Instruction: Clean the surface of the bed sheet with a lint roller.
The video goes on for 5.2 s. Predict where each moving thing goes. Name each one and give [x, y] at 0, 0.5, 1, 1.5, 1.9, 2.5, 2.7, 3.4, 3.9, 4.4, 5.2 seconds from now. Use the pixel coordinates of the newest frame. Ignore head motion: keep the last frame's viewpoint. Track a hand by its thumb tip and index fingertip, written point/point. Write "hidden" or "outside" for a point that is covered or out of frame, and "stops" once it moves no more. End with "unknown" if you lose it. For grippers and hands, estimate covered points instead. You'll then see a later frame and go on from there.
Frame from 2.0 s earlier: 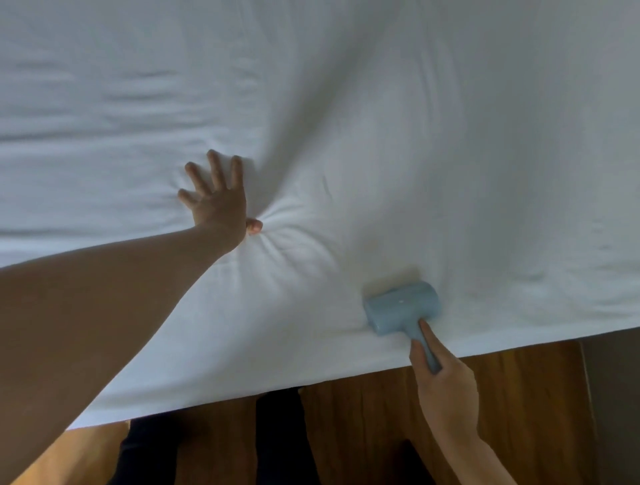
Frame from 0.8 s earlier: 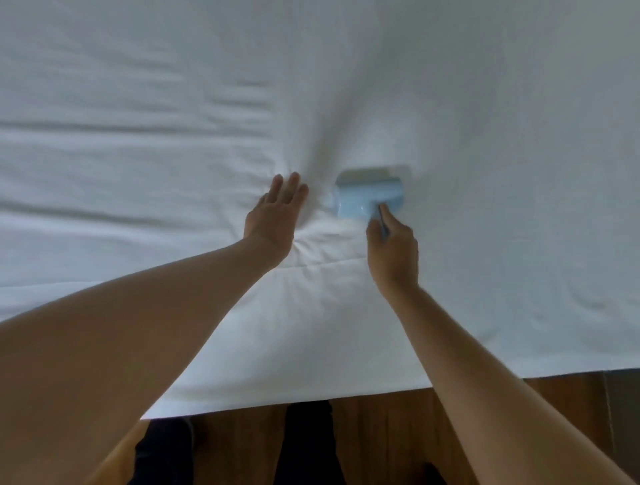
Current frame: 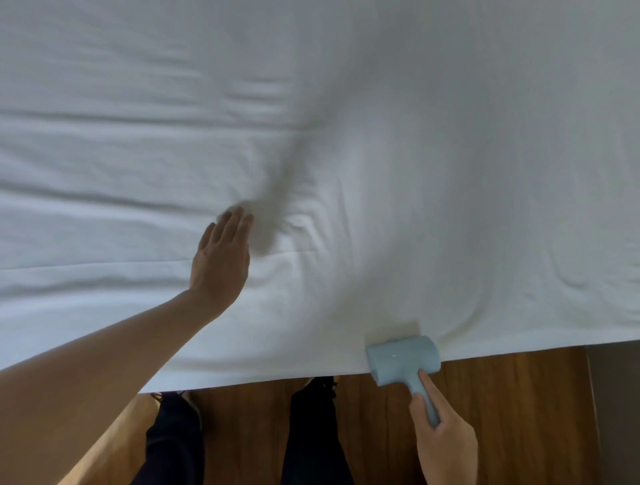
light blue lint roller: [404, 363] [287, 116] [317, 284] [338, 364] [221, 156] [233, 254] [240, 307] [168, 266] [146, 94] [144, 278] [67, 253]
left hand: [239, 248]/[244, 218] [217, 244]/[234, 212] [216, 247]/[234, 213] [144, 241]/[159, 199] [64, 245]/[108, 205] [84, 251]/[109, 211] [82, 246]/[112, 211] outside/[20, 223] outside outside outside
right hand: [412, 393]/[418, 370] [289, 134]/[286, 143] [324, 312]/[332, 289] [344, 392]/[354, 369] [227, 175]/[237, 168] [236, 278]/[249, 259] [244, 340]/[255, 314] [169, 296]/[171, 279] [150, 115]/[159, 106] [142, 316]/[154, 296] [64, 298]/[70, 272]

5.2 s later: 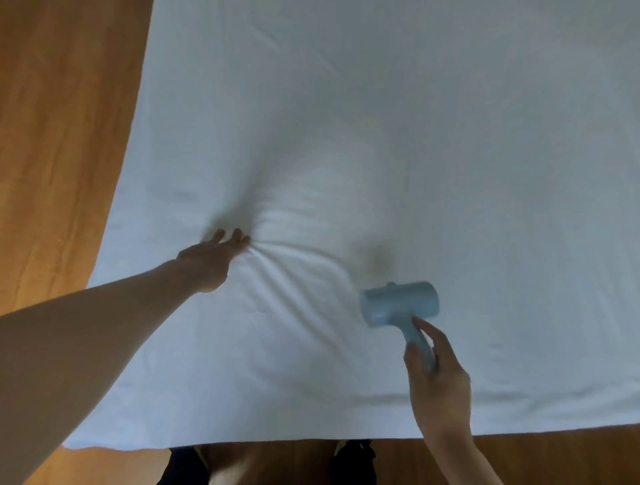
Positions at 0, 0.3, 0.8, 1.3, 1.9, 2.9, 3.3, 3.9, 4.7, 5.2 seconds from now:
light blue lint roller: [401, 307] [326, 117] [325, 227] [324, 326] [323, 363] [238, 286] [231, 374] [175, 197] [183, 313] [169, 423]
left hand: [205, 261]/[249, 230] [209, 258]/[253, 229] [206, 253]/[248, 231] [199, 258]/[247, 231] [152, 228]/[177, 216] [151, 246]/[153, 211] [162, 260]/[154, 212] [154, 271]/[152, 211] stops
right hand: [407, 346]/[409, 324] [327, 137]/[331, 127] [328, 252]/[333, 235] [325, 364]/[331, 338] [318, 405]/[331, 384] [235, 317]/[246, 296] [222, 423]/[236, 388] [177, 233]/[192, 212] [174, 352]/[193, 323] [147, 482]/[165, 432]

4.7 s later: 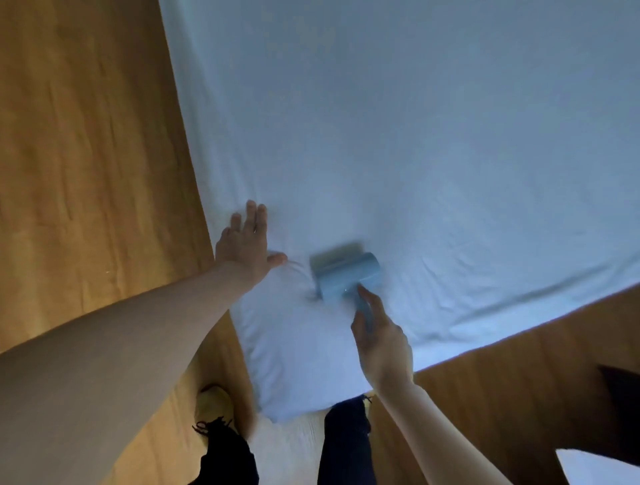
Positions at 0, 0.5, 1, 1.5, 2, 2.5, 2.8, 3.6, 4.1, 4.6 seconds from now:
light blue lint roller: [349, 279] [378, 370] [368, 253] [316, 276] [304, 406] [328, 378] [281, 403] [310, 87] [259, 170] [241, 191]
left hand: [284, 253]/[261, 204] [281, 255]/[260, 206] [278, 257]/[257, 206] [265, 243]/[258, 224] [283, 256]/[262, 217] [254, 257]/[263, 208] [220, 233]/[233, 221] [237, 148]/[240, 140] [210, 92]/[224, 84] [205, 97]/[225, 89]
right hand: [359, 313]/[360, 285] [382, 419]/[387, 375] [362, 294]/[375, 264] [300, 310]/[321, 289] [267, 450]/[300, 429] [301, 394]/[321, 384] [244, 419]/[269, 413] [303, 97]/[303, 113] [245, 183]/[232, 195] [223, 202]/[199, 214]

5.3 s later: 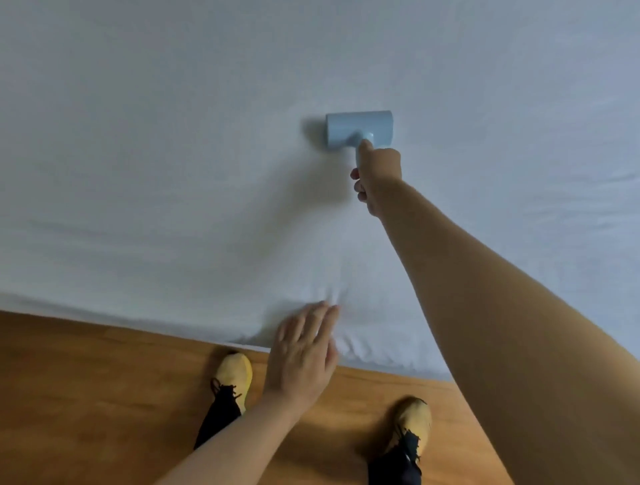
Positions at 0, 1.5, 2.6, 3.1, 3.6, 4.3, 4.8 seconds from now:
light blue lint roller: [360, 131] [158, 200] [440, 324] [291, 136] [315, 289] [347, 191] [376, 116]
left hand: [333, 338]/[335, 307] [196, 301]/[127, 260] [202, 302]/[172, 223] [206, 304]/[176, 223] [205, 300]/[172, 220] [206, 299]/[169, 222] [210, 296]/[180, 219]
right hand: [366, 138]/[359, 163] [182, 201]/[206, 209] [468, 351]/[473, 376] [292, 147]/[285, 158] [320, 316]/[321, 337] [345, 231]/[334, 235] [376, 140]/[369, 137]

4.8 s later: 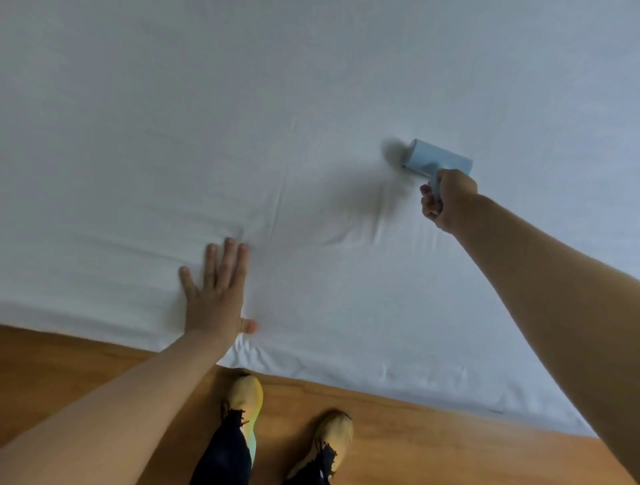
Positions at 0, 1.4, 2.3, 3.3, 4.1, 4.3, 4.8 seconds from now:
light blue lint roller: [437, 163] [332, 256] [238, 319] [270, 61] [205, 302] [189, 350] [127, 50]
left hand: [259, 324]/[238, 245] [197, 339]/[161, 249] [187, 333]/[159, 252] [79, 315]/[121, 218] [100, 269]/[96, 188] [47, 268]/[45, 182] [45, 265]/[19, 176]
right hand: [436, 185]/[427, 180] [328, 262]/[311, 272] [230, 358]/[218, 384] [273, 72]/[261, 87] [192, 336]/[184, 355] [183, 377]/[168, 397] [138, 70]/[123, 83]

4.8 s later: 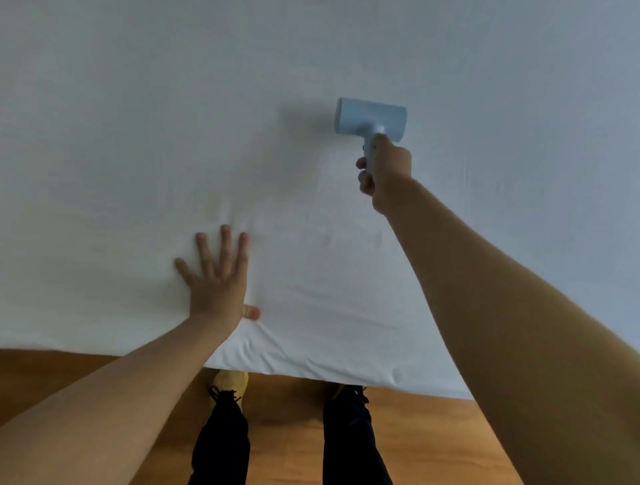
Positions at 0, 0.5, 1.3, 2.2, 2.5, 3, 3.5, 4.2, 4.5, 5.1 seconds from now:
light blue lint roller: [371, 122] [345, 208] [335, 334] [237, 175] [216, 273] [209, 364] [305, 186] [163, 342] [148, 366] [125, 65]
left hand: [266, 313]/[238, 234] [268, 309]/[237, 234] [240, 324]/[235, 282] [89, 334]/[64, 269] [87, 341]/[67, 273] [86, 340]/[68, 276] [89, 336]/[71, 272] [104, 314]/[75, 255] [100, 318]/[73, 257] [52, 291]/outside
right hand: [374, 139]/[362, 153] [349, 231]/[341, 246] [338, 367]/[322, 379] [243, 191]/[234, 207] [216, 303]/[203, 318] [207, 394]/[187, 414] [307, 198]/[290, 208] [149, 366]/[128, 371] [136, 395]/[111, 407] [138, 81]/[130, 101]

